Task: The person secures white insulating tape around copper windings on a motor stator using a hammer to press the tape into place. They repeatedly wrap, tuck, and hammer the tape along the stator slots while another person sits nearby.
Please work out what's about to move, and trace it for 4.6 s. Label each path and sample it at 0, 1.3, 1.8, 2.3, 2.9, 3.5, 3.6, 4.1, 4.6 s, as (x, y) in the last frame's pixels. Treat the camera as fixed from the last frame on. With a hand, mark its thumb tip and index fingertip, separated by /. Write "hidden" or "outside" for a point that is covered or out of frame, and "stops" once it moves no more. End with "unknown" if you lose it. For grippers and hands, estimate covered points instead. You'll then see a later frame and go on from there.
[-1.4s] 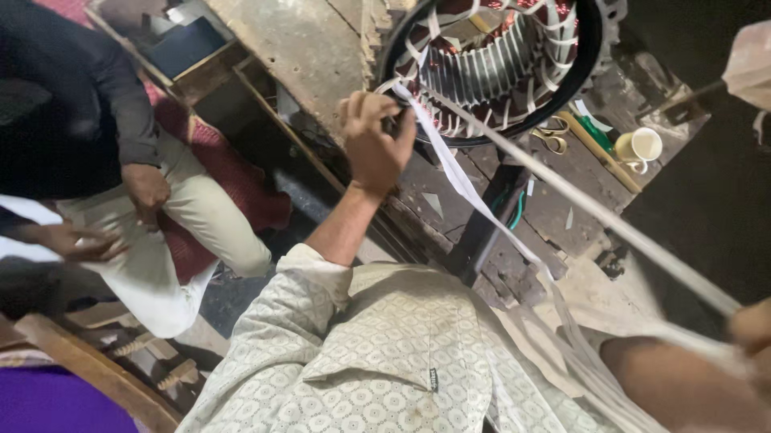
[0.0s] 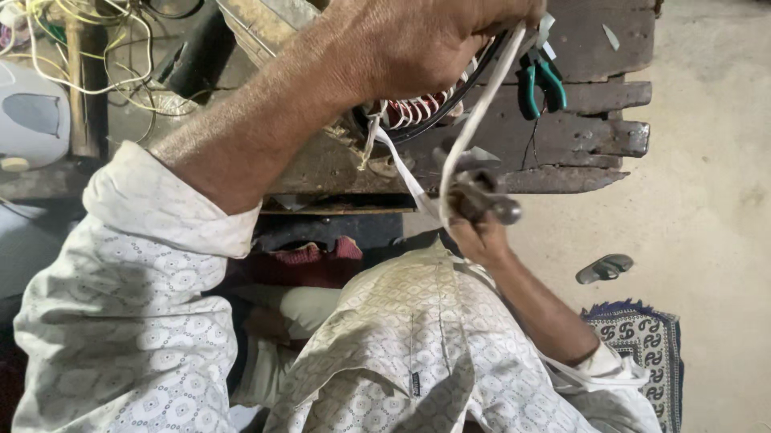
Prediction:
ball-peen hammer: (478, 207) (457, 154) (456, 134) (462, 79) (400, 104) (435, 59) (426, 68) (397, 98) (405, 114)
long white insulating tape: (464, 138) (405, 82) (418, 92) (437, 170) (354, 163) (362, 173) (364, 176) (364, 173) (373, 173)
left hand: (505, 40)/(519, 36) outside outside (420, 134)/(429, 133) (264, 157)/(237, 124) (287, 168)/(257, 137) (290, 165)/(257, 134) (301, 166)/(255, 138) (304, 167)/(257, 138)
right hand: (457, 209)/(457, 201) (464, 173)/(472, 164) (439, 154)/(428, 158) (467, 118)/(443, 136) (413, 88)/(414, 129) (444, 68)/(443, 110) (433, 75)/(433, 118) (411, 87)/(420, 121) (426, 112)/(440, 139)

